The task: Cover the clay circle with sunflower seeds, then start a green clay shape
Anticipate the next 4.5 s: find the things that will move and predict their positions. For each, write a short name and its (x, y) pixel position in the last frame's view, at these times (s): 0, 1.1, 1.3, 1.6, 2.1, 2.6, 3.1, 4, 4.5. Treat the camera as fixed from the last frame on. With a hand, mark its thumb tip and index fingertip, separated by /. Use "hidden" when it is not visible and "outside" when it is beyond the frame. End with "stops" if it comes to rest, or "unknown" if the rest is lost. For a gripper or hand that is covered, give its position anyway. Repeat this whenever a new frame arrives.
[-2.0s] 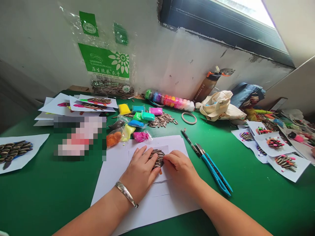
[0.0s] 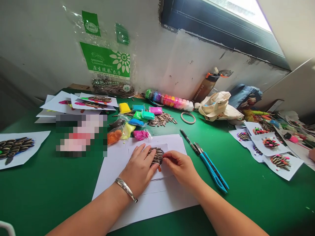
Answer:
right hand: (165, 158)/(162, 159) (167, 162)/(163, 164) (166, 161)/(164, 165) (165, 161)/(164, 167) (171, 154)/(168, 157) (163, 126)/(159, 128) (154, 125)/(153, 129) (168, 151)/(164, 152) (166, 152)/(161, 153)

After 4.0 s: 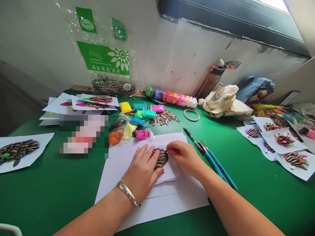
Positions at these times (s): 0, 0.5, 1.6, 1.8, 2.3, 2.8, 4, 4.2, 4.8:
right hand: (171, 151)/(167, 152) (169, 151)/(164, 153) (170, 149)/(166, 149) (166, 150)/(159, 150) (165, 132)/(158, 133) (154, 128)/(152, 131) (171, 154)/(167, 156) (171, 154)/(167, 157) (172, 156)/(169, 160)

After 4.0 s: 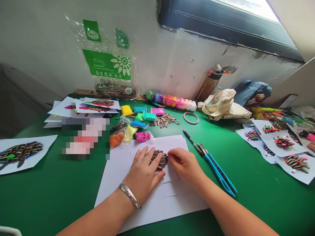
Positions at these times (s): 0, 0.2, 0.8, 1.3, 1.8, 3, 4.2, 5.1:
right hand: (171, 156)/(167, 158) (170, 156)/(167, 159) (172, 158)/(169, 162) (170, 158)/(168, 163) (164, 125)/(160, 127) (166, 124)/(163, 126) (169, 128)/(166, 131) (172, 141)/(167, 140)

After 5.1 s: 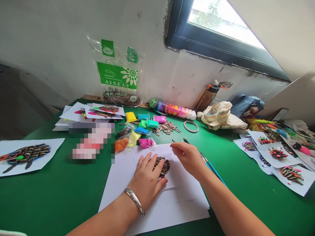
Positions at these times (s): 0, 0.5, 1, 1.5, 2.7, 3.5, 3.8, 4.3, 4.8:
striped sunflower seed: (171, 147) (172, 164) (171, 165) (169, 166) (169, 167) (168, 166) (167, 166) hidden hidden
right hand: (175, 147)/(169, 147) (174, 165)/(170, 165) (175, 165)/(171, 168) (174, 166)/(171, 171) (173, 168)/(171, 172) (173, 169)/(166, 169) (171, 168)/(165, 169) (171, 164)/(168, 167) (170, 163)/(168, 164)

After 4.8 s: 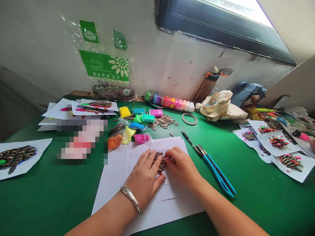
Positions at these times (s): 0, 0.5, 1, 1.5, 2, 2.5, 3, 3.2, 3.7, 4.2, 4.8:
small plastic bag of magenta clay: (142, 138) (142, 138) (142, 138) (142, 138) (142, 138) (142, 138) (142, 138) (142, 138) (143, 137) (148, 142) (148, 148)
left hand: (161, 174)/(162, 157) (162, 174)/(162, 155) (156, 166)/(157, 154) (157, 171)/(157, 155) (157, 171)/(157, 155) (155, 166)/(156, 153) (145, 155)/(149, 147) (143, 151)/(146, 143) (142, 140)/(144, 138) (150, 144)/(153, 139) (154, 143)/(152, 145)
right hand: (167, 158)/(165, 159) (169, 157)/(166, 157) (166, 161)/(165, 167) (171, 156)/(169, 160) (168, 166)/(164, 168) (171, 154)/(169, 158) (171, 154)/(169, 157) (171, 154)/(168, 157) (171, 149)/(169, 154) (159, 138)/(153, 133) (158, 142)/(158, 144)

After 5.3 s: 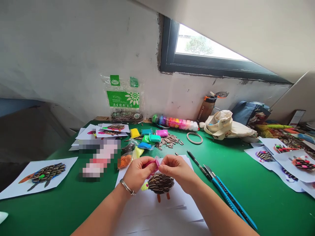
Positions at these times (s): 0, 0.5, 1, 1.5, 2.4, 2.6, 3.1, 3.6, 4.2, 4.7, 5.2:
small plastic bag of magenta clay: (155, 165) (156, 168) (155, 169) (152, 175) (153, 178) (153, 178) (152, 177) (152, 176) (153, 172) (153, 174) (157, 181)
left hand: (162, 164)/(159, 167) (162, 165)/(158, 169) (162, 164)/(158, 169) (162, 166)/(157, 176) (162, 169)/(162, 175) (161, 168)/(161, 175) (163, 166)/(158, 174) (163, 164)/(160, 172) (161, 161)/(159, 166) (164, 163)/(159, 173) (168, 173)/(163, 186)
right hand: (158, 166)/(164, 170) (163, 165)/(165, 169) (163, 167)/(162, 166) (162, 171)/(156, 169) (163, 170)/(163, 176) (162, 170)/(161, 176) (162, 171)/(161, 176) (162, 170)/(161, 175) (162, 165)/(161, 164) (161, 166)/(161, 171) (158, 176)/(161, 171)

